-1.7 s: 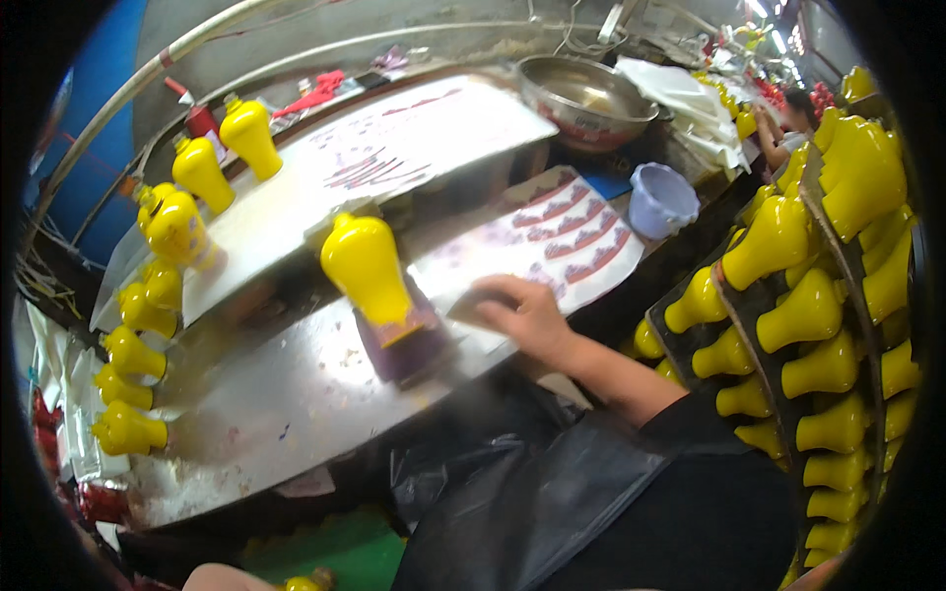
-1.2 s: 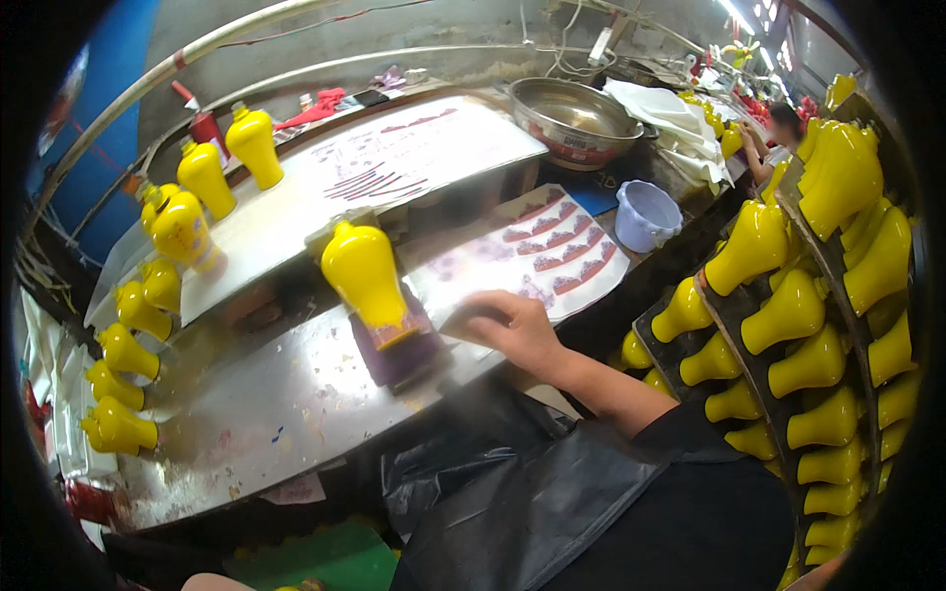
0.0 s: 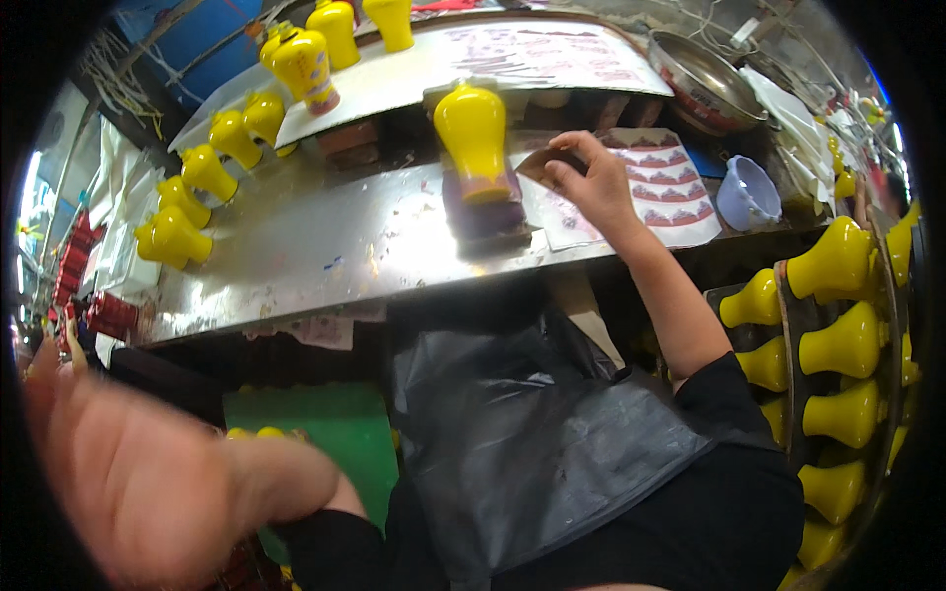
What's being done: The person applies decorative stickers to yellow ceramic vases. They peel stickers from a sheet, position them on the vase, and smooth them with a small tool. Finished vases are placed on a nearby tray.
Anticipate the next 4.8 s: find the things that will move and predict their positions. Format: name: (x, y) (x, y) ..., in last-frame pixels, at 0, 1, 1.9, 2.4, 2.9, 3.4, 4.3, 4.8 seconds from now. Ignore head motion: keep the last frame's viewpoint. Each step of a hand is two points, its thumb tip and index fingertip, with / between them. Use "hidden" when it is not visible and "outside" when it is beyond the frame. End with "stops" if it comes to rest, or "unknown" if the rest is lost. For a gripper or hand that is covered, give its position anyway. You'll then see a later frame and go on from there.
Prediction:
flat brown scraper: (544, 165) (516, 145) (573, 241) (561, 207) (560, 221) (542, 239) (543, 237) (514, 172)
red and purple border decal strip: (486, 189) (495, 195) (505, 205) (518, 188) (516, 190) (501, 198) (491, 200) (475, 202)
right hand: (550, 165)/(554, 143) (526, 151)/(522, 131) (529, 208)/(526, 198) (559, 185)/(549, 167) (535, 173)/(527, 194) (521, 193)/(523, 199) (518, 186)/(514, 189) (523, 166)/(519, 149)

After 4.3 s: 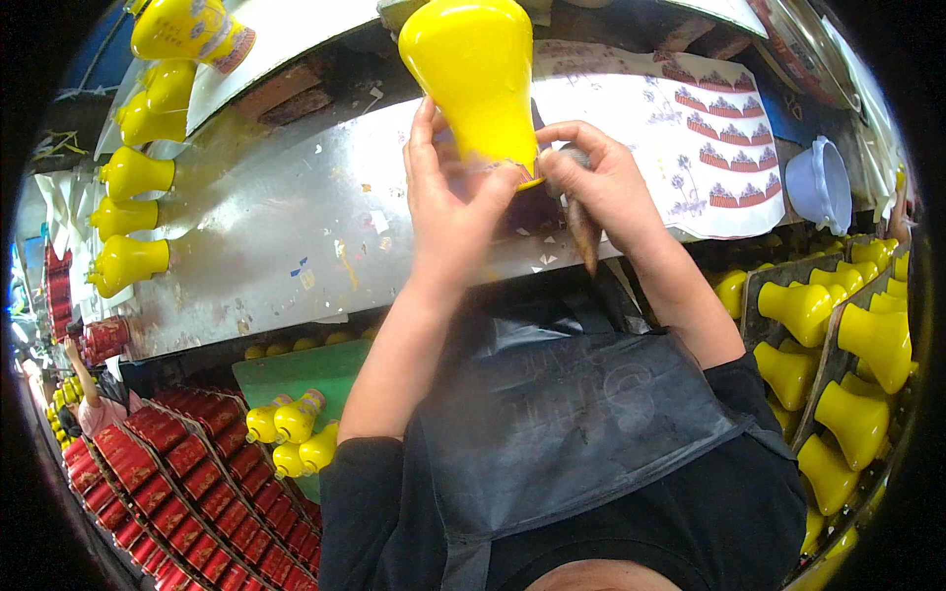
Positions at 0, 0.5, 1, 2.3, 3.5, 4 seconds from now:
flat brown scraper: (582, 230) (548, 145) (552, 147) (578, 279) (588, 240) (577, 237)
red and purple border decal strip: (506, 173) (482, 177) (503, 175) stops
left hand: (510, 171)/(432, 105) (517, 176)/(431, 104) (525, 182)/(460, 93) (514, 179)/(458, 96) (518, 187)/(448, 107) (483, 173)/(442, 120)
right hand: (548, 150)/(540, 144) (564, 137)/(558, 103) (572, 149)/(564, 113) (575, 212)/(548, 145) (537, 154)/(522, 142) (513, 162)/(514, 131)

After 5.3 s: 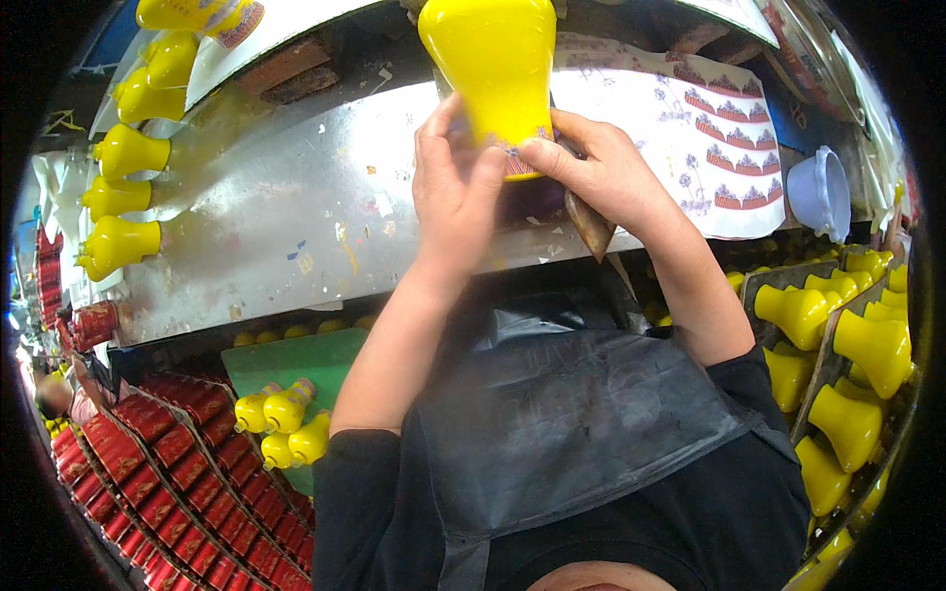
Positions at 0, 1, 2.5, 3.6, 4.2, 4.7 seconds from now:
yellow ceramic vase: (494, 74) (494, 74) (490, 68) (490, 59) (494, 68) (477, 53)
flat brown scraper: (590, 225) (599, 222) (606, 210) hidden (546, 134) (527, 119)
red and purple border decal strip: (514, 160) (519, 158) (524, 156) hidden (514, 164) (478, 162)
left hand: (500, 150)/(459, 103) (494, 148)/(457, 99) (496, 158)/(460, 100) (526, 177)/(466, 101) (523, 167)/(458, 89) (496, 167)/(443, 97)
right hand: (523, 149)/(527, 129) (533, 145)/(525, 124) (549, 130)/(526, 118) (521, 158)/(462, 132) (579, 137)/(570, 93) (547, 120)/(540, 63)

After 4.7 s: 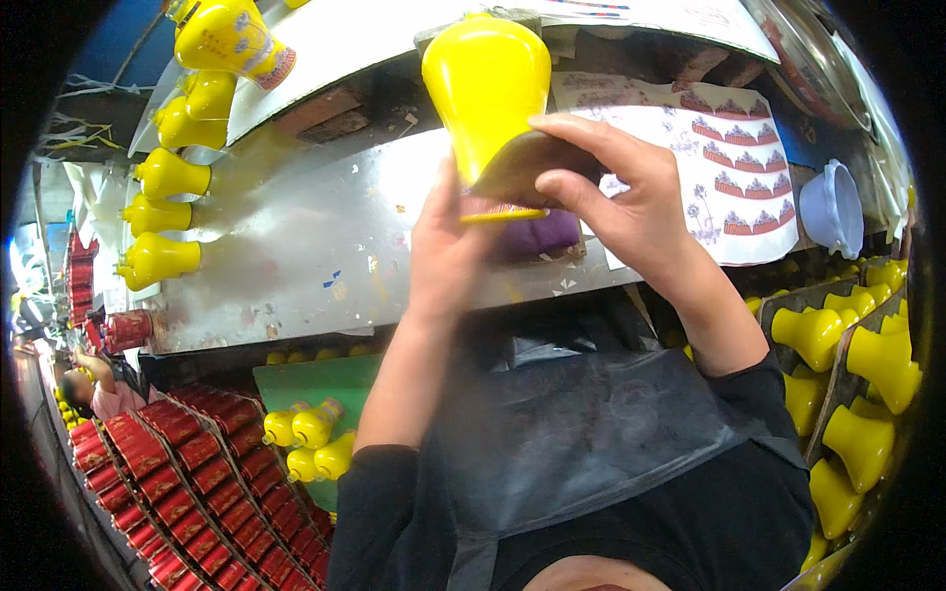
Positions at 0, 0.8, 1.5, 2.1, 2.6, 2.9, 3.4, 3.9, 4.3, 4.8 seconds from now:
yellow ceramic vase: (489, 103) (487, 108) (497, 116) (506, 119) (513, 120) (515, 119) (517, 117) (518, 110) (513, 116) (506, 113)
flat brown scraper: (529, 168) (522, 191) (555, 167) (557, 187) (562, 205) (526, 220) (526, 223) (535, 202) (542, 185) (569, 220)
red and purple border decal strip: (494, 204) (484, 196) (513, 209) (532, 209) (530, 207) (521, 207) (523, 206) (541, 203) (533, 207) hidden
left hand: (508, 209)/(462, 143) (501, 203)/(462, 147) (510, 219)/(471, 156) (525, 222)/(483, 152) (514, 222)/(483, 151) (497, 227)/(489, 155) (515, 224)/(490, 156) (540, 219)/(494, 151) (530, 218)/(483, 152) (534, 208)/(519, 137)
right hand: (548, 168)/(538, 117) (556, 224)/(534, 201) (563, 204)/(559, 170) (581, 209)/(580, 192) (587, 237)/(560, 221) (571, 260)/(532, 238) (567, 236)/(518, 213) (549, 180)/(496, 157) (572, 187)/(553, 161) (578, 208)/(583, 173)

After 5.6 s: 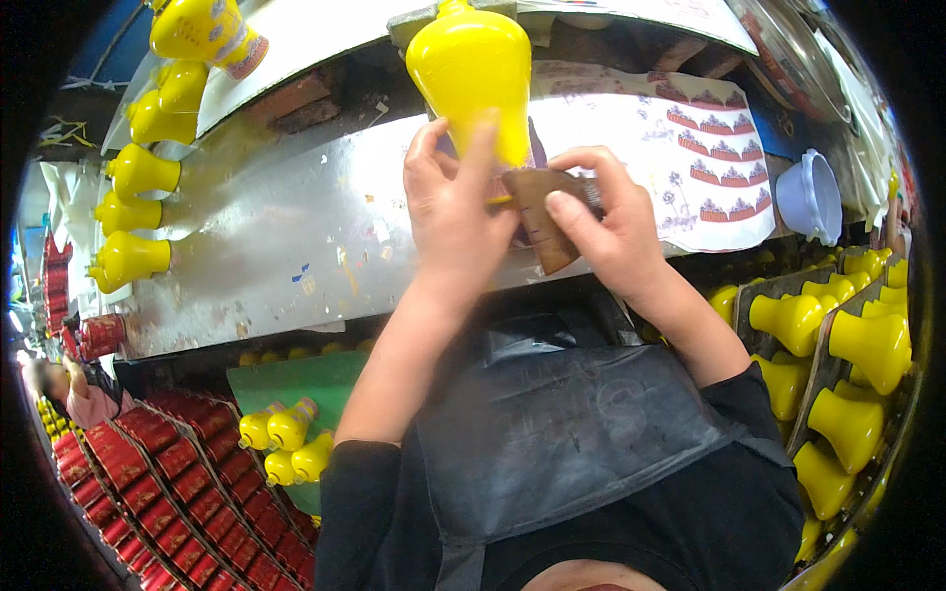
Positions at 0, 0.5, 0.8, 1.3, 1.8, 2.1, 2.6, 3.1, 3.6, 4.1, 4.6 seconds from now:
yellow ceramic vase: (475, 96) (473, 96) (469, 94) (452, 84) (452, 83) (461, 97) (479, 103) stops
flat brown scraper: (547, 213) (538, 193) (521, 146) (500, 160) (497, 122) (511, 133) (510, 216) (510, 223) (515, 210) (534, 165) (515, 204)
red and purple border decal strip: hidden (489, 187) (488, 184) (433, 171) (448, 178) (468, 191) (510, 187) (498, 194) (502, 187) (504, 193) (508, 183)
left hand: (498, 193)/(483, 115) (505, 188)/(444, 108) (507, 190)/(428, 108) (451, 181)/(436, 117) (453, 190)/(447, 127) (481, 195)/(421, 123) (480, 200)/(450, 142) (491, 195)/(450, 135) (499, 197)/(454, 136) (508, 216)/(452, 135) (502, 198)/(459, 132)
right hand: (563, 200)/(560, 173) (559, 179)/(550, 149) (553, 156)/(536, 120) (515, 145)/(497, 103) (511, 133)/(507, 84) (530, 149)/(524, 120) (546, 214)/(536, 199) (552, 220)/(539, 210) (557, 216)/(544, 205) (551, 173)/(542, 140) (555, 207)/(531, 195)

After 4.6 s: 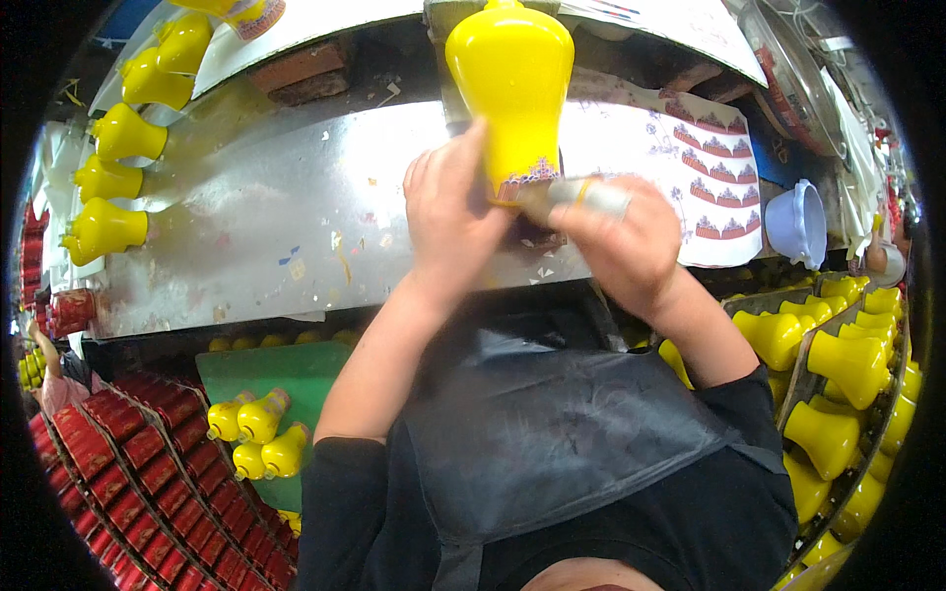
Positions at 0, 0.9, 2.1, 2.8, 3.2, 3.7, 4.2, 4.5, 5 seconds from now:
yellow ceramic vase: (511, 95) (508, 90) (499, 84) (503, 88) (503, 80) (499, 92) (498, 94) (497, 94) (541, 55)
flat brown scraper: (537, 202) (536, 178) (521, 129) (559, 156) (531, 159) (666, 106) (694, 114) (684, 82) (713, 244)
red and purple border decal strip: (523, 180) (526, 190) (531, 177) (519, 181) (506, 186) (507, 185) (507, 193) (505, 190) hidden
small translucent decal: hidden hidden hidden hidden (717, 41) (717, 41) (717, 41) (722, 45) (723, 119)
left hand: (513, 195)/(482, 123) (500, 199)/(462, 124) (518, 153)/(478, 99) (494, 148)/(481, 102) (531, 198)/(468, 108) (518, 196)/(457, 113) (509, 192)/(463, 121) (511, 200)/(452, 125) (632, 167)/(638, 127)
right hand: (574, 210)/(557, 194) (563, 188)/(558, 157) (542, 136)/(537, 108) (571, 144)/(574, 121) (553, 158)/(559, 125) (667, 51)/(659, 56) (710, 73)/(703, 54) (700, 61)/(699, 46) (725, 150)/(655, 106)

